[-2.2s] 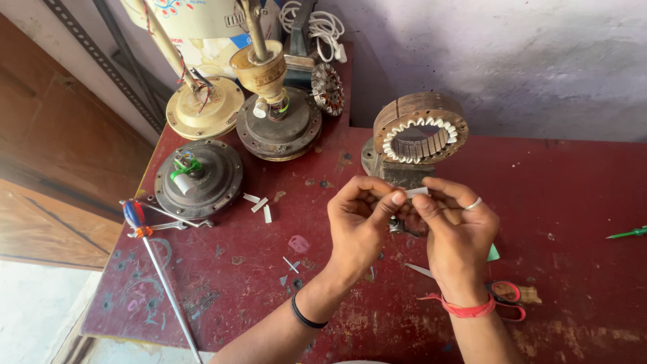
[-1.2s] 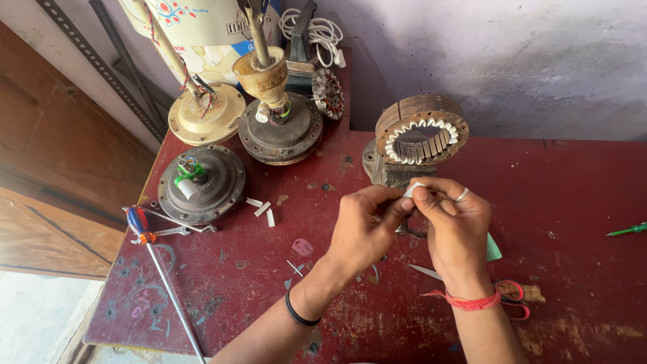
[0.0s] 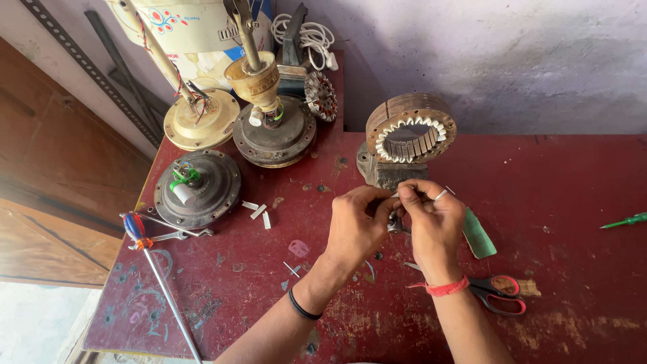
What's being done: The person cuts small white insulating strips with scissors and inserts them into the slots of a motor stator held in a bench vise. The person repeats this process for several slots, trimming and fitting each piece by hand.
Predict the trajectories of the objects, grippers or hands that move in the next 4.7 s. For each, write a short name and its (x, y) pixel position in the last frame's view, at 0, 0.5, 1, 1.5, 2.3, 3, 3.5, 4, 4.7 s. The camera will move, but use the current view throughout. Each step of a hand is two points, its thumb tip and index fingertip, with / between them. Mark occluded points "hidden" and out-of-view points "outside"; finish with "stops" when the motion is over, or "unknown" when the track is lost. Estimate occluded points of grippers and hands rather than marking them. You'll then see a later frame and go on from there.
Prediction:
small white insulating strip: (396, 194) (398, 196) (400, 199) (422, 165) (417, 160) (416, 158) (415, 158) (418, 165) (415, 160)
left hand: (394, 199)/(393, 198) (383, 203)/(384, 206) (386, 200)/(391, 193) (340, 185)/(339, 186) (345, 191)/(342, 192) stops
right hand: (400, 190)/(400, 185) (397, 194)/(394, 190) (401, 208)/(401, 196) (421, 169)/(424, 164) (415, 162)/(418, 159) (414, 162)/(416, 159) (413, 159)/(418, 157) (418, 175)/(423, 165) (413, 168)/(421, 163)

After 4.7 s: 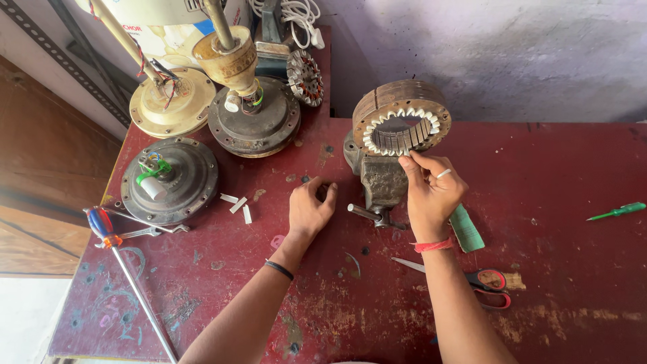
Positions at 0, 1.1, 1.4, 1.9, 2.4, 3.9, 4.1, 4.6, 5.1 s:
small white insulating strip: (247, 214) (247, 214) (247, 214) (247, 214) (247, 214) (247, 214) (247, 214) (281, 211) (324, 234)
scissors with red and black handles: (453, 277) (453, 277) (453, 277) (453, 277) (453, 277) (453, 277) (453, 277) (441, 281) (371, 272)
left hand: (334, 186)/(329, 187) (335, 188)/(329, 190) (334, 187)/(327, 190) (334, 188)/(328, 190) (334, 188)/(327, 190) (332, 197)/(326, 192) (271, 221)/(264, 213) (280, 214)/(275, 216) (316, 229)/(315, 225)
right hand: (403, 161)/(412, 156) (406, 157)/(411, 113) (405, 157)/(412, 119) (406, 158)/(409, 125) (407, 161)/(410, 134) (419, 164)/(434, 135) (437, 243)/(448, 225) (415, 278)/(413, 270) (354, 262)/(348, 245)

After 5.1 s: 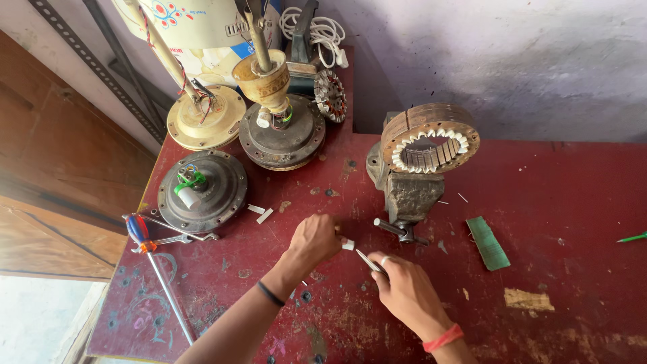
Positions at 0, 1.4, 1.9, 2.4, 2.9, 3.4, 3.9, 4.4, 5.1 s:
scissors with red and black handles: (396, 283) (407, 270) (405, 275) (411, 266) (404, 265) (407, 264) (409, 269) (411, 264) (407, 260)
left hand: (339, 238)/(338, 234) (355, 235)/(343, 220) (356, 235)/(343, 222) (357, 236)/(341, 222) (358, 233)/(342, 217) (358, 231)/(345, 216) (359, 230)/(343, 216) (359, 231)/(343, 216) (351, 221)/(347, 213)
right hand: (378, 272)/(372, 255) (382, 266)/(369, 249) (373, 266)/(370, 265) (373, 251)/(374, 249) (374, 259)/(367, 248) (376, 259)/(367, 246) (375, 256)/(369, 246) (371, 248)/(370, 241) (374, 249)/(364, 229)

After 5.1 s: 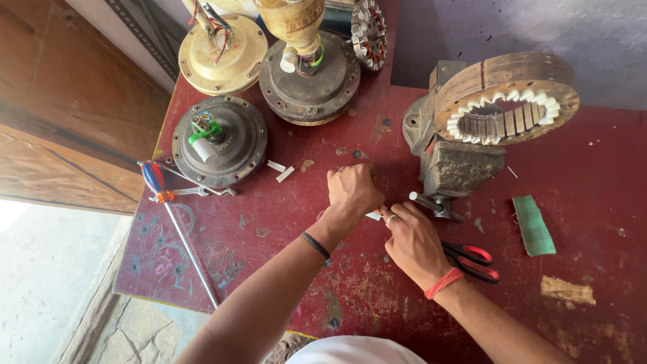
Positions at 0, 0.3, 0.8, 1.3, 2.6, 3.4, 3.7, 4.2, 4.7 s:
small white insulating strip: (373, 215) (373, 215) (369, 216) (374, 217) (374, 215) (357, 232) (359, 229) (360, 229) (366, 232)
scissors with red and black handles: (435, 246) (435, 247) (460, 275) (441, 258) (430, 254) (437, 276) (439, 270) (433, 254) (431, 258)
left hand: (374, 196)/(371, 187) (376, 197)/(370, 187) (366, 219)/(363, 206) (378, 255)/(376, 217) (381, 255)/(380, 227) (360, 236)/(371, 213) (359, 227)/(351, 205) (359, 225)/(352, 205) (369, 225)/(363, 203)
right hand: (398, 229)/(388, 207) (397, 234)/(387, 217) (410, 242)/(411, 243) (398, 227)/(400, 225) (390, 221)/(397, 215) (399, 240)/(399, 236) (391, 245)/(390, 241) (388, 247)/(380, 233) (387, 251)/(380, 232)

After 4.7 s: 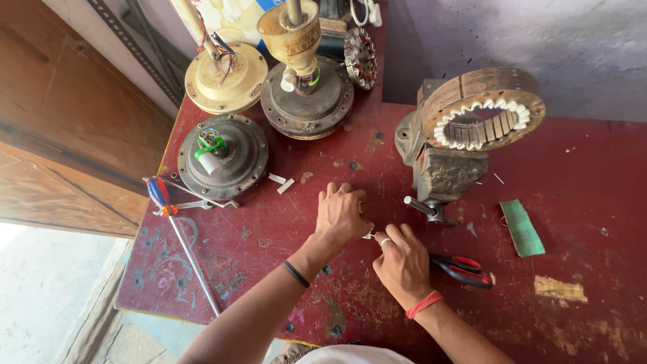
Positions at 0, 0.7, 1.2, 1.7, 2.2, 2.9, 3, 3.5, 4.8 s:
scissors with red and black handles: (429, 257) (431, 258) (432, 261) (432, 250) (430, 244) (426, 249) (426, 249) (433, 263) (466, 290)
left hand: (370, 228)/(363, 207) (370, 227)/(362, 210) (362, 254)/(368, 230) (363, 260)/(370, 231) (367, 253)/(369, 233) (366, 254)/(367, 242) (366, 257)/(370, 243) (361, 242)/(362, 231) (358, 237)/(361, 210)
right hand: (388, 252)/(380, 234) (388, 253)/(381, 242) (392, 245)/(387, 230) (385, 233)/(384, 229) (384, 239)/(384, 233) (377, 233)/(383, 226) (378, 228)/(383, 224) (386, 238)/(386, 236) (414, 261)/(413, 260)

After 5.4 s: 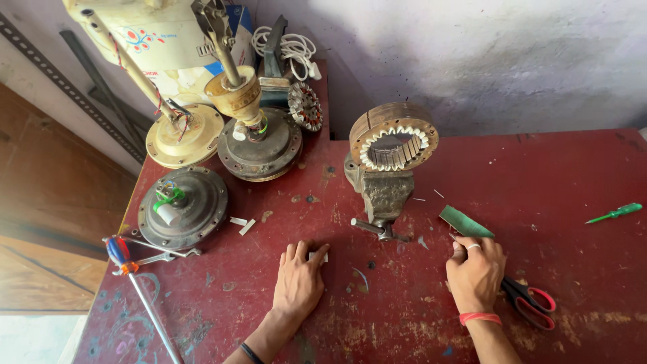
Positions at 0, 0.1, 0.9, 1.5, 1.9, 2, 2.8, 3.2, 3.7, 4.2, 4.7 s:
small white insulating strip: (318, 257) (323, 249) (323, 195) (322, 183) (327, 172) (327, 172) (332, 175) (331, 175) (343, 179) (346, 174) (348, 175)
scissors with red and black handles: (500, 280) (498, 276) (467, 271) (390, 238) stops
green paper piece: (466, 222) (465, 221) (440, 228) stops
left hand: (314, 263)/(326, 242) (319, 252)/(326, 239) (334, 193)/(325, 188) (324, 170)/(320, 163) (317, 162)/(322, 153) (318, 162)/(323, 152) (326, 177)/(331, 164) (324, 173)/(324, 164) (334, 179)/(332, 172) (338, 179)/(337, 162) (341, 178)/(334, 164)
right hand: (457, 244)/(459, 240) (456, 243)/(458, 238) (449, 251)/(453, 246) (347, 208)/(348, 202) (326, 185)/(323, 169) (328, 184)/(325, 168) (341, 177)/(337, 170) (330, 188)/(331, 170) (341, 185)/(342, 176) (347, 180)/(351, 164) (349, 178)/(352, 168)

